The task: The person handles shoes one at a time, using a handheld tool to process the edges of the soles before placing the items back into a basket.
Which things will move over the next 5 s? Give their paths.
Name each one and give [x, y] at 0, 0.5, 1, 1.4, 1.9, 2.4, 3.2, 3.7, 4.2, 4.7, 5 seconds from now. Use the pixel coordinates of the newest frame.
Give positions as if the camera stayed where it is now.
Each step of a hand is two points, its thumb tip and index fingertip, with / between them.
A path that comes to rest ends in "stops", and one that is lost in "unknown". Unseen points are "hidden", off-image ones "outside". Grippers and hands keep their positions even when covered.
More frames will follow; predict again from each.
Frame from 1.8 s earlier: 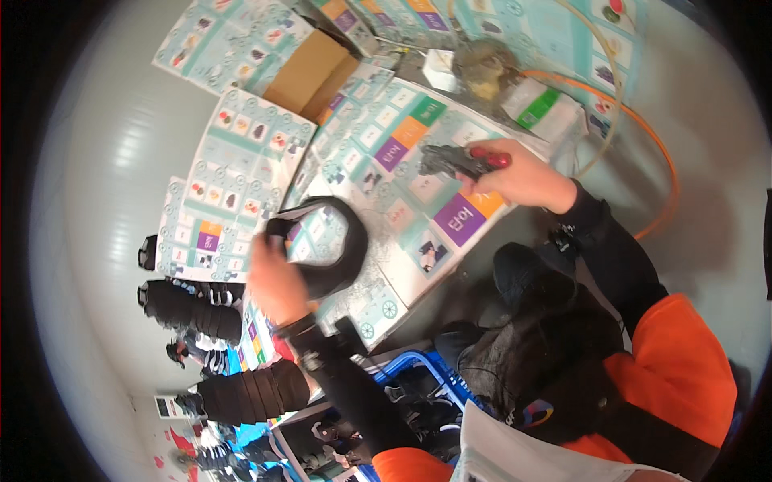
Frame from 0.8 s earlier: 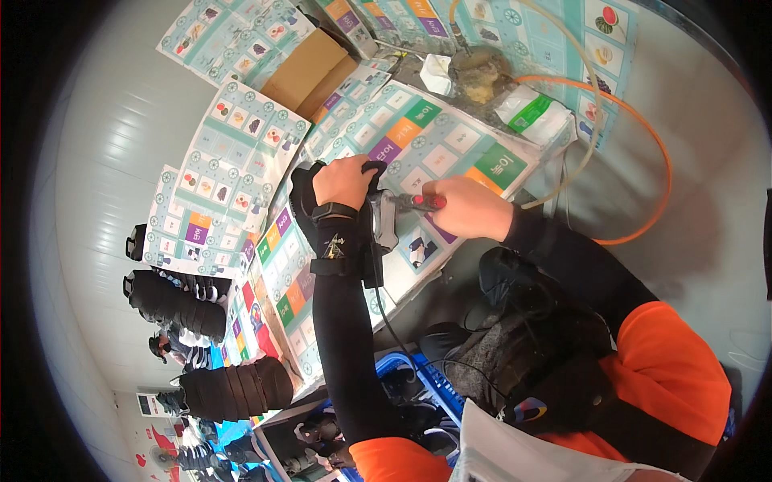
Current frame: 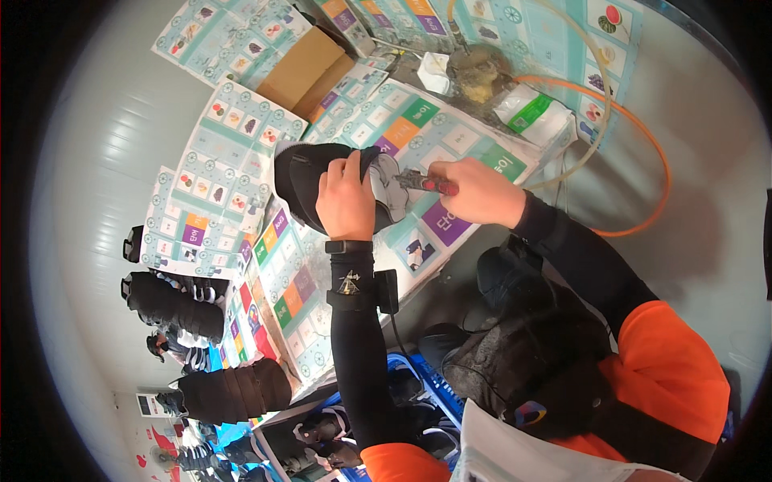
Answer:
black shoe upper with grey lining: [335, 188] [331, 196] [330, 235] [336, 248] [323, 244] [323, 286] [353, 300] [336, 301] [311, 292] [366, 213] [363, 211]
glue spray gun with red knob: [426, 183] [429, 192] [425, 204] [424, 226] [435, 193] [454, 160] [454, 160] [454, 160] [452, 154] [461, 160] [464, 199]
left hand: [361, 173]/[355, 155] [363, 183]/[352, 169] [371, 252]/[357, 242] [384, 265]/[367, 256] [344, 262]/[333, 258] [288, 349]/[280, 337] [313, 362]/[296, 351] [308, 362]/[296, 353] [280, 351]/[263, 345] [326, 209]/[326, 213] [323, 205]/[325, 214]
right hand: [446, 191]/[439, 188] [452, 199]/[445, 195] [451, 211]/[440, 211] [453, 231]/[456, 231] [459, 210]/[448, 194] [407, 237]/[399, 187] [382, 257]/[380, 247] [386, 291]/[385, 251] [459, 190]/[445, 163] [470, 183]/[467, 176] [462, 226]/[458, 211]

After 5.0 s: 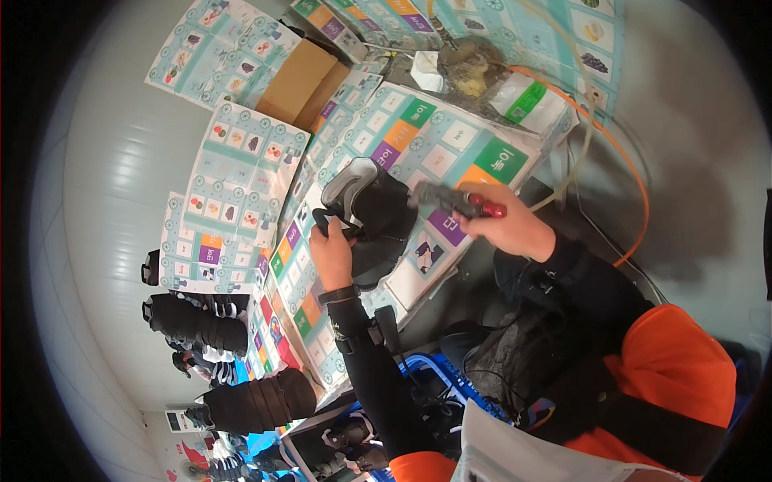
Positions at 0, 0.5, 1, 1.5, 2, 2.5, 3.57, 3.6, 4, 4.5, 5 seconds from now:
black shoe upper with grey lining: [369, 219] [370, 222] [356, 211] [363, 219] [352, 223] [358, 220] [429, 404] [438, 412] [199, 474] hidden hidden
glue spray gun with red knob: [458, 201] [476, 218] [484, 219] [483, 226] [477, 244] [468, 227] [445, 124] [436, 138] [438, 148] stops
left hand: [330, 218]/[333, 226] [332, 219]/[333, 234] [306, 205]/[299, 199] [323, 208]/[314, 208] [309, 211]/[312, 198] [317, 220]/[322, 203] [365, 409]/[369, 410] [379, 420]/[384, 421] outside [256, 421]/[234, 424] [228, 414]/[205, 420]
right hand: [463, 227]/[458, 213] [486, 245]/[478, 231] [491, 240]/[481, 222] [490, 249]/[484, 234] [489, 254]/[476, 238] [481, 250]/[473, 235] [453, 124]/[433, 104] [446, 132]/[424, 111] [424, 216]/[407, 210] [433, 231]/[422, 230] [426, 238]/[419, 240]

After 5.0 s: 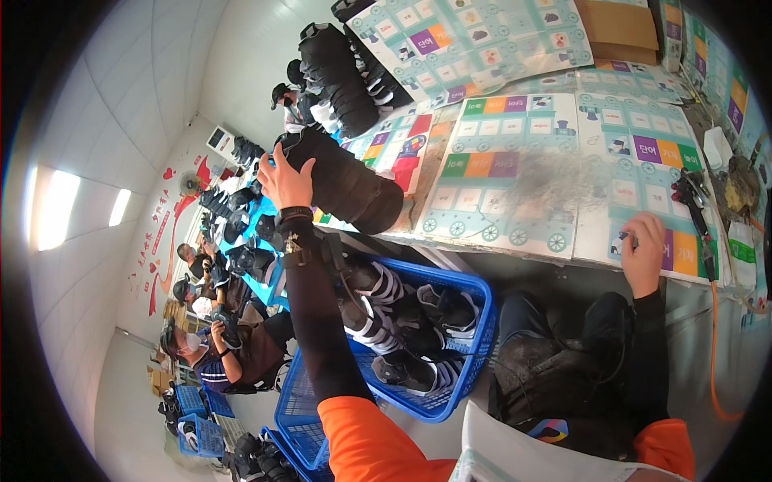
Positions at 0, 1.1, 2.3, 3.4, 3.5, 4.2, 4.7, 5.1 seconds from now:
black shoe upper with grey lining: [296, 157] [489, 321] [507, 325] [494, 309] [492, 296] [597, 134] [614, 144] [608, 142]
left hand: [309, 162]/[281, 146] [463, 302]/[460, 284] [482, 332]/[480, 321] [455, 278]/[469, 261] [473, 270]/[486, 255] [564, 112]/[563, 111] [585, 107]/[579, 105] [581, 108]/[571, 105]
right hand: [634, 235]/[632, 231] [517, 331]/[508, 295] [531, 307]/[532, 303] [565, 257]/[563, 222] [575, 241]/[574, 217] [625, 213]/[618, 230] [687, 208]/[691, 205] [694, 233]/[691, 221]

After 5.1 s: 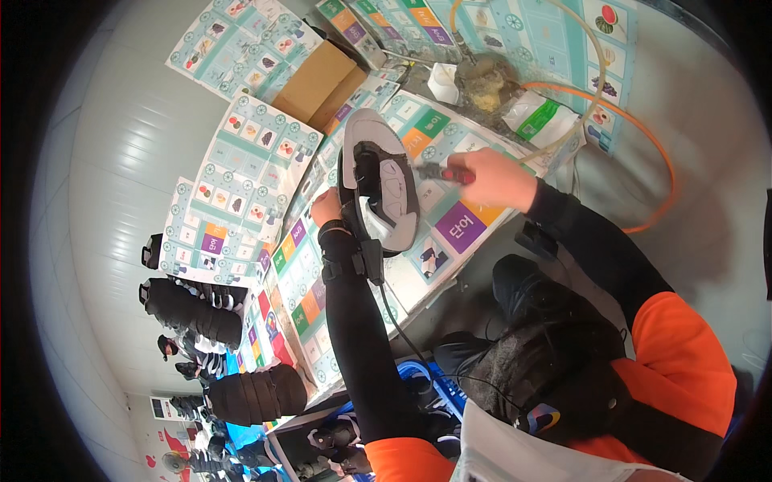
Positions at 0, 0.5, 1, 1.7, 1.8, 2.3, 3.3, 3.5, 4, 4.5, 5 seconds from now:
black shoe upper with grey lining: [378, 184] [380, 184] [379, 188] [371, 199] [366, 187] [371, 199] [381, 187] [377, 199] [379, 221] [383, 235] [388, 230]
glue spray gun with red knob: [444, 174] [449, 193] [448, 211] [450, 232] [460, 203] [433, 212] [441, 185] [438, 180] [433, 183] [428, 203] [433, 190]
left hand: [335, 189]/[330, 193] [333, 187]/[333, 191] [332, 190]/[332, 194] [318, 199]/[320, 197] [303, 197]/[308, 191] [319, 208]/[321, 202] [333, 208]/[326, 193] [332, 209]/[340, 198] [334, 218]/[338, 210] [339, 208]/[346, 212] [344, 200]/[350, 197]
right hand: [469, 183]/[460, 177] [472, 205]/[463, 199] [462, 217]/[456, 209] [469, 230]/[465, 225] [472, 218]/[467, 208] [453, 214]/[451, 212] [461, 200]/[453, 189] [462, 193]/[458, 190] [459, 195]/[450, 194] [455, 207]/[452, 205] [457, 201]/[454, 196]

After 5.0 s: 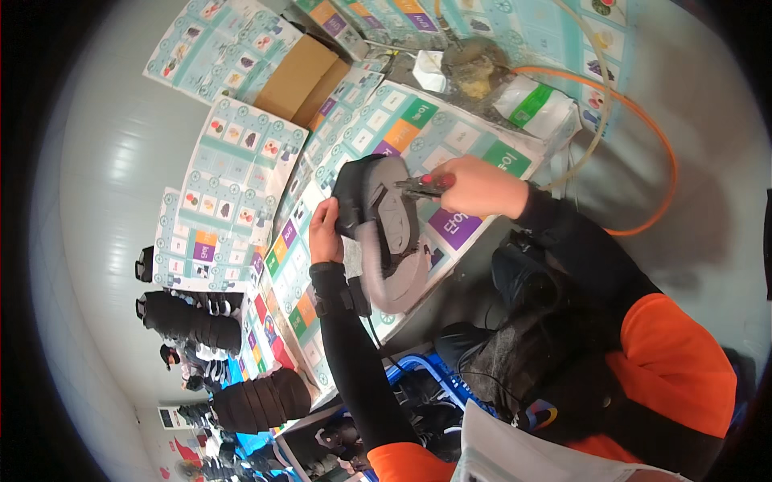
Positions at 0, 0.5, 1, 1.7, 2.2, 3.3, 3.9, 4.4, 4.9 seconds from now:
black shoe upper with grey lining: [379, 227] [380, 228] [381, 230] [359, 218] [346, 234] [336, 212] [306, 199] [333, 196] [336, 225]
glue spray gun with red knob: [423, 186] [427, 190] [435, 207] [478, 156] [488, 159] [427, 206] [445, 183] [434, 186] [431, 207]
left hand: [331, 199]/[337, 194] [328, 204]/[334, 200] [329, 204]/[335, 200] [343, 212]/[339, 202] [291, 233]/[284, 235] [379, 172]/[362, 173] [323, 180]/[317, 172] [372, 178]/[359, 169] [376, 223]/[365, 215]
right hand: [450, 195]/[446, 189] [450, 208]/[446, 202] [457, 213]/[460, 211] [488, 188]/[478, 163] [491, 184]/[483, 163] [451, 210]/[447, 206] [461, 198]/[454, 188] [459, 195]/[454, 189] [454, 209]/[451, 207]

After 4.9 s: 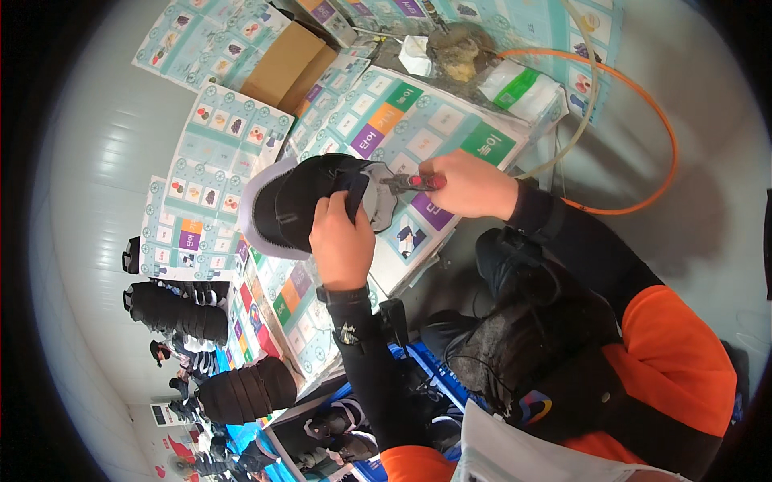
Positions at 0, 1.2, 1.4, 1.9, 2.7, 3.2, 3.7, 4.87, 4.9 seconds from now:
black shoe upper with grey lining: [316, 205] [330, 244] [331, 244] [326, 244] [347, 254] [373, 282] [340, 261] [353, 198] [353, 199]
glue spray gun with red knob: [413, 183] [406, 214] [415, 222] [418, 209] [454, 135] [454, 135] [454, 135] [453, 186] [452, 189]
left hand: [357, 202]/[346, 195] [369, 254]/[362, 259] [373, 254]/[364, 258] [354, 252]/[348, 255] [304, 324]/[299, 309] [311, 336]/[307, 317] [276, 324]/[281, 304] [311, 207]/[323, 211] [312, 208]/[323, 212]
right hand: [437, 188]/[434, 187] [438, 215]/[437, 214] [440, 221]/[439, 216] [444, 214]/[443, 212] [373, 209]/[384, 198] [358, 211]/[387, 210] [408, 264]/[388, 225] [456, 201]/[450, 196] [458, 206]/[452, 200]

